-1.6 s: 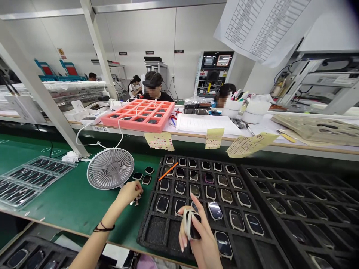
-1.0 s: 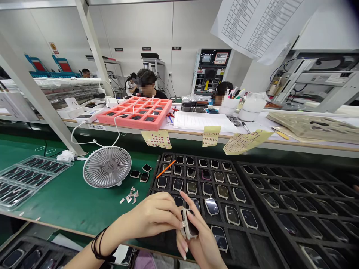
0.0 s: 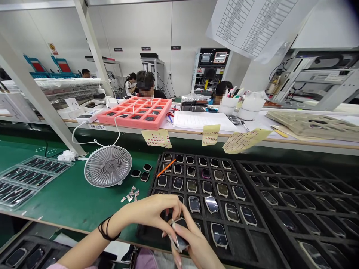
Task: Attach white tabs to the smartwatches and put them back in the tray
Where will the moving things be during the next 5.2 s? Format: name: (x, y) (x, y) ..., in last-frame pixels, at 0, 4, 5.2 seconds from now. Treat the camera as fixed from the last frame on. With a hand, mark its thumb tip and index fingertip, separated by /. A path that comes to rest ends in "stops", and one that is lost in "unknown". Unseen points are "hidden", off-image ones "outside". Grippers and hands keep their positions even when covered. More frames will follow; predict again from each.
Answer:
silver smartwatch: (176, 235) (214, 211) (176, 231)
silver smartwatch: (182, 233) (224, 214) (183, 226)
left hand: (179, 239)/(174, 220) (181, 236)/(195, 236) (172, 234)/(183, 219)
right hand: (176, 221)/(176, 198) (219, 216)/(212, 203) (175, 241)/(170, 215)

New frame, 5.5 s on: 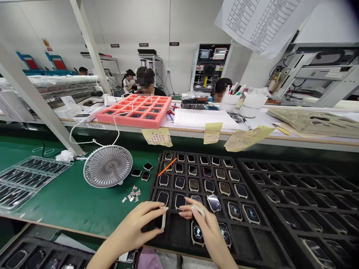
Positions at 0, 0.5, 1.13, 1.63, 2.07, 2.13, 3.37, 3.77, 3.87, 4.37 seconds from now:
orange stick tool: (167, 167) (167, 167) (171, 161) (161, 171) (177, 202) (178, 201) hidden (133, 179) (136, 182) (134, 187)
silver smartwatch: (163, 220) (158, 226) (158, 223) stops
silver smartwatch: (198, 211) (175, 225) (178, 227) stops
silver smartwatch: (162, 198) (162, 198) (162, 198) (162, 196) (187, 197) (187, 196) hidden (188, 186) (172, 190) (162, 198)
left hand: (157, 226)/(167, 211) (154, 221)/(164, 212) (171, 164)/(169, 163) (159, 172)/(163, 175) (178, 202)/(177, 216) (179, 201)/(177, 216) unknown
right hand: (193, 208)/(183, 199) (173, 218)/(170, 212) (162, 197)/(164, 196) (164, 198)/(162, 195) (186, 185)/(184, 187) (185, 185)/(184, 187) unknown

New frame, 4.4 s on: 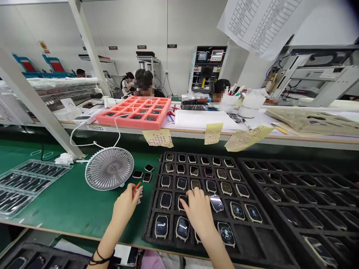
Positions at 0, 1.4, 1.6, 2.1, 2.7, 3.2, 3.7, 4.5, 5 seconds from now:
orange stick tool: (136, 188) (186, 206) (184, 201) (143, 191) (152, 188) (175, 203) (192, 209) (192, 211) (180, 201)
silver smartwatch: (183, 203) (192, 202) (191, 200) (182, 198) (181, 201) stops
left hand: (140, 189)/(137, 191) (188, 204)/(186, 221) (186, 200)/(183, 217) (151, 190)/(144, 202) (152, 190)/(155, 190) (177, 201)/(183, 203) (190, 208)/(190, 224) (192, 209)/(191, 228) (186, 200)/(181, 214)
right hand: (182, 197)/(183, 197) (188, 190)/(188, 194) (187, 189)/(187, 192) (182, 195)/(179, 193) (195, 200)/(196, 201) (194, 200)/(192, 194) (199, 191)/(198, 196) (194, 193)/(192, 198) (197, 195)/(195, 193)

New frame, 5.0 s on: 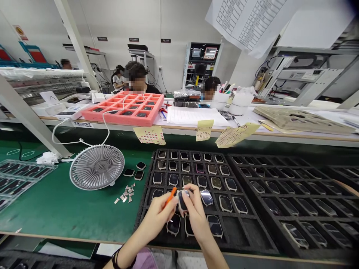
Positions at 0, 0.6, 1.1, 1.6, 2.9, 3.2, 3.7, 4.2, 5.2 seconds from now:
orange stick tool: (170, 197) (125, 194) (185, 203) (188, 204) (124, 193) (123, 193) (146, 202) (201, 212) (202, 208)
silver smartwatch: (206, 197) (206, 196) (195, 195) (194, 199) (205, 201) stops
silver smartwatch: (225, 203) (225, 203) (225, 203) (225, 203) (225, 203) (225, 203) (230, 205) (211, 212) (211, 209)
left hand: (177, 196)/(171, 210) (130, 194)/(126, 202) (183, 204)/(184, 220) (186, 204)/(186, 222) (130, 191)/(125, 201) (127, 191)/(125, 195) (151, 203)/(154, 198) (201, 212)/(197, 231) (203, 207)/(201, 227)
right hand: (187, 191)/(185, 189) (202, 191)/(208, 195) (194, 188)/(194, 185) (194, 187)/(194, 191) (208, 195)/(207, 195) (221, 194)/(221, 197) (227, 204)/(228, 203) (205, 192)/(203, 199) (207, 192)/(205, 195)

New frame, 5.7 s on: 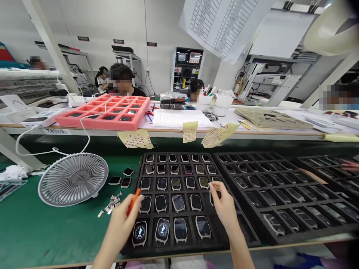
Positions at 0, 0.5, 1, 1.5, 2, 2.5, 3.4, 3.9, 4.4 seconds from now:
orange stick tool: (134, 200) (112, 202) (168, 209) (183, 207) (182, 208) (182, 210) (163, 205) (124, 193) (106, 202)
silver smartwatch: (215, 196) (209, 202) stops
silver smartwatch: (226, 203) (226, 203) (201, 198) (187, 202) (188, 204) (186, 206) (187, 204) (211, 195) (225, 205)
left hand: (143, 200)/(137, 213) (116, 202)/(114, 210) (166, 211)/(169, 224) (181, 207)/(186, 229) (181, 208)/(179, 230) (181, 210)/(181, 230) (173, 205)/(164, 218) (133, 192)/(126, 207) (115, 197)/(112, 204)
right hand: (210, 187)/(208, 188) (225, 196)/(227, 196) (201, 192)/(201, 188) (185, 191)/(185, 195) (186, 191)/(185, 197) (185, 193)/(182, 197) (190, 196)/(186, 195) (212, 191)/(210, 189) (217, 203)/(217, 201)

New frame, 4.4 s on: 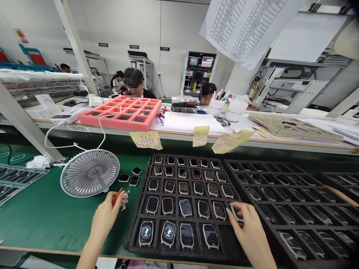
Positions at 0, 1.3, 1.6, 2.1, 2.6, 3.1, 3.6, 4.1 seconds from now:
orange stick tool: (117, 197) (194, 225) (195, 227) (193, 223) (157, 210) (119, 198) (147, 210) (188, 226)
silver smartwatch: (211, 235) (200, 221) (201, 224) (198, 222) (213, 220) (211, 227) (210, 233) hidden
silver smartwatch: (187, 235) (187, 235) (187, 235) (187, 235) (187, 235) (187, 235) (186, 237) (195, 222)
left hand: (124, 193)/(121, 199) (194, 225)/(196, 249) (194, 227)/(193, 251) (192, 222)/(189, 243) (164, 209)/(155, 223) (121, 198)/(121, 207) (150, 211)/(152, 219) (187, 227)/(190, 249)
right hand: (226, 210)/(227, 208) (200, 206)/(195, 210) (198, 207)/(194, 213) (196, 207)/(193, 209) (212, 216)/(209, 212) (190, 233)/(192, 226) (183, 236)/(185, 234) (193, 205)/(192, 212)

